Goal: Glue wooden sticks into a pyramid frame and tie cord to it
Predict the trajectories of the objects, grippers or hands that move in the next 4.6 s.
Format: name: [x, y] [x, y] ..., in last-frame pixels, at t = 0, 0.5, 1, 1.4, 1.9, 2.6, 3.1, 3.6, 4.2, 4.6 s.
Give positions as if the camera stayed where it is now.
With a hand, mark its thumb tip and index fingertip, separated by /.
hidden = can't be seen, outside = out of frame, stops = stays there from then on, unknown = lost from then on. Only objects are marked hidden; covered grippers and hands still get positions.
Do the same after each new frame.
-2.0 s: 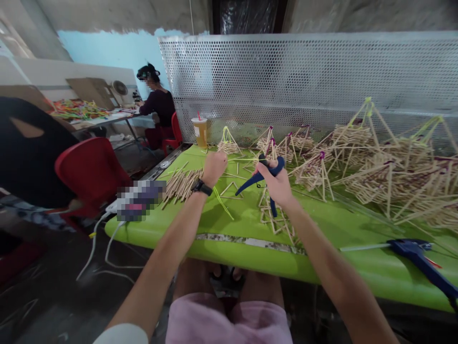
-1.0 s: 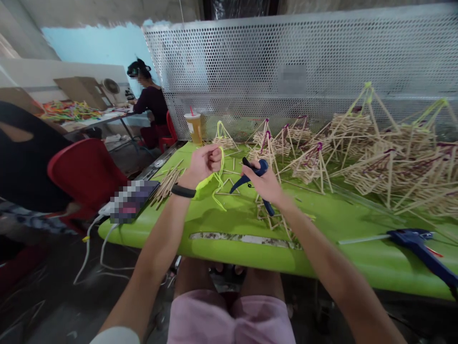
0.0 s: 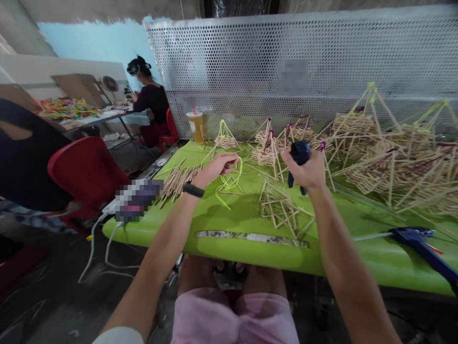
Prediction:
blue-handled cutting pliers: [299, 156] [276, 165] [282, 163] [272, 173] [270, 184] [290, 186] stops
neon yellow cord: [233, 179] [231, 177] [231, 177] [230, 178] [230, 177] [233, 177] [240, 157] [237, 161] [235, 168] [244, 167]
left hand: [239, 156]/[231, 165] [236, 154]/[229, 163] [236, 155]/[227, 164] [234, 156]/[228, 164] [237, 157]/[229, 165] [248, 166]/[239, 175] [234, 147]/[225, 158] [237, 149]/[226, 160] [239, 144]/[229, 155] [250, 134]/[243, 146]
right hand: [281, 152]/[285, 158] [268, 166]/[275, 174] [272, 164]/[279, 170] [269, 173]/[270, 175] [255, 185]/[272, 177] [244, 171]/[244, 181] [255, 161]/[261, 175] [245, 175]/[257, 185] [241, 183]/[250, 191] [243, 185]/[251, 191]

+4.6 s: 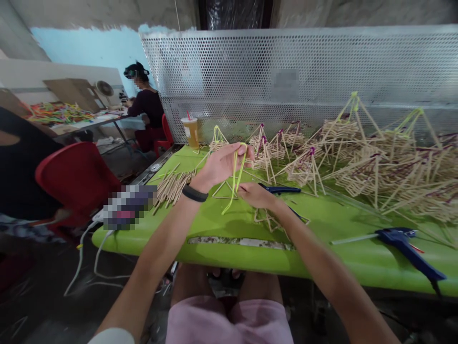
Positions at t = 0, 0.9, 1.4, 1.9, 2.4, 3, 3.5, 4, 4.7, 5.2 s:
neon yellow cord: [237, 172] [242, 168] [246, 170] [247, 167] [240, 163] [231, 168] [230, 169] [228, 169] stops
left hand: [241, 141]/[234, 152] [241, 143]/[237, 148] [247, 145]/[243, 154] [240, 140]/[237, 147] [229, 133]/[230, 139] [216, 132]/[221, 133] [216, 132]/[222, 133] [213, 132]/[219, 135] [211, 131]/[217, 132] [210, 131]/[214, 136]
right hand: [237, 190]/[244, 196] [235, 168]/[232, 178] [243, 159]/[241, 170] [244, 160]/[244, 166] [242, 162]/[246, 175] [229, 179]/[230, 191] [231, 181]/[229, 192] [229, 187]/[227, 198] stops

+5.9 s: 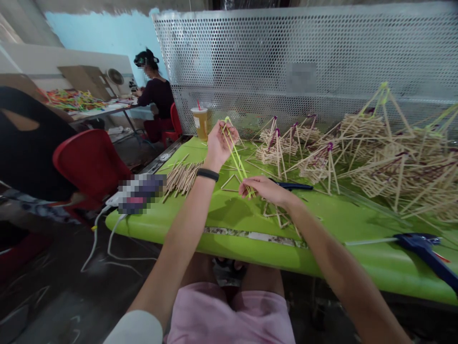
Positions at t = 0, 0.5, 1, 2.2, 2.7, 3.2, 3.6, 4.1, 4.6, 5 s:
neon yellow cord: [237, 161] [238, 161] [238, 161] [243, 155] [254, 177] [255, 179] [257, 180] [257, 182] [273, 165] [282, 154]
left hand: [220, 121]/[224, 124] [218, 120]/[223, 122] [219, 120]/[223, 122] [238, 118]/[245, 122] [276, 143]/[264, 152] [281, 144]/[268, 155] [284, 143]/[271, 156] [286, 147]/[270, 159] [281, 153]/[269, 162] [271, 157]/[263, 164]
right hand: [239, 181]/[240, 194] [240, 183]/[242, 196] [241, 181]/[242, 196] [264, 156]/[260, 155] [273, 151]/[271, 151] [270, 156]/[269, 158] [274, 155]/[276, 159] [283, 147]/[279, 157] [301, 136]/[295, 145] [314, 133]/[311, 142]

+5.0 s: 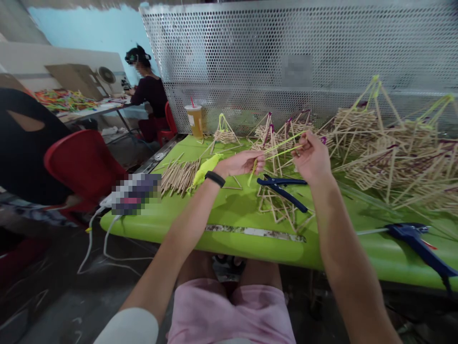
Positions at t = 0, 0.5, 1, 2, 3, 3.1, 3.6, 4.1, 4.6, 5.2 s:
neon yellow cord: [276, 150] [277, 150] [279, 151] [279, 148] [290, 162] [290, 160] [272, 154] [266, 153] [252, 153] [241, 160]
left hand: [265, 153]/[258, 160] [263, 152]/[256, 160] [260, 155]/[253, 162] [256, 150]/[247, 158] [274, 167]/[283, 157] [270, 161]/[281, 153] [268, 135]/[266, 153] [267, 129]/[258, 150] [252, 120]/[252, 134] [257, 134]/[252, 147]
right hand: [306, 128]/[304, 136] [310, 128]/[312, 136] [319, 131]/[323, 136] [315, 126]/[319, 137] [295, 130]/[303, 143] [293, 131]/[300, 144] [277, 142]/[278, 150] [270, 147]/[271, 156] [248, 159]/[242, 161] [266, 149]/[263, 143]

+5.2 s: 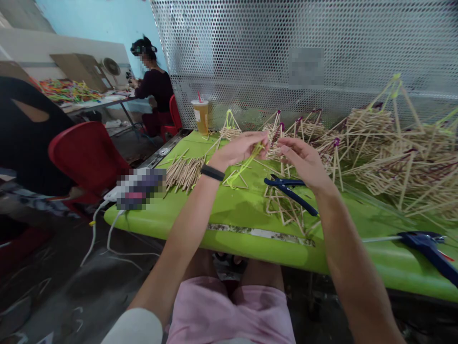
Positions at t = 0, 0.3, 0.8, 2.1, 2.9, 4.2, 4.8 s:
neon yellow cord: [250, 159] [256, 170] [261, 171] [277, 155] [280, 141] [270, 141] [282, 141]
left hand: [270, 132]/[264, 145] [282, 149]/[268, 159] [283, 150]/[264, 161] [276, 158]/[265, 164] [267, 144]/[257, 155] [263, 130]/[256, 140] [260, 140]/[256, 151]
right hand: [279, 148]/[275, 141] [271, 157]/[269, 157] [270, 158]/[270, 162] [299, 136]/[306, 146] [306, 131]/[312, 141] [286, 142]/[287, 156] [305, 132]/[301, 144]

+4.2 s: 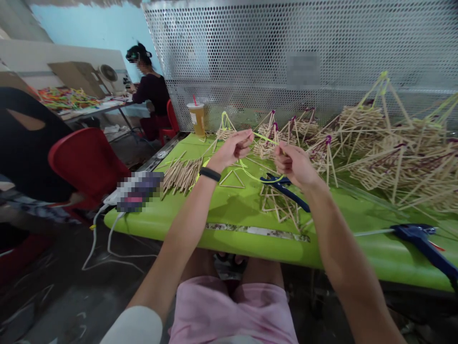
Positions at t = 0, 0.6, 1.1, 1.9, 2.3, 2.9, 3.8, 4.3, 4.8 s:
neon yellow cord: [263, 141] [274, 141] [288, 176] [297, 172] [291, 164] [292, 157] [291, 160] [291, 159] [280, 150]
left hand: [255, 131]/[249, 141] [254, 140]/[250, 151] [287, 162]/[278, 170] [306, 175]/[284, 182] [299, 171]/[282, 178] [289, 164]/[282, 172] [286, 175]/[282, 183] [285, 175]/[281, 184] [268, 139]/[251, 152]
right hand: [277, 142]/[279, 155] [294, 131]/[292, 143] [290, 132]/[291, 141] [306, 125]/[305, 139] [307, 127]/[309, 140] [314, 129]/[315, 139] [310, 126]/[308, 142] [307, 131]/[310, 146] [307, 134]/[318, 149]

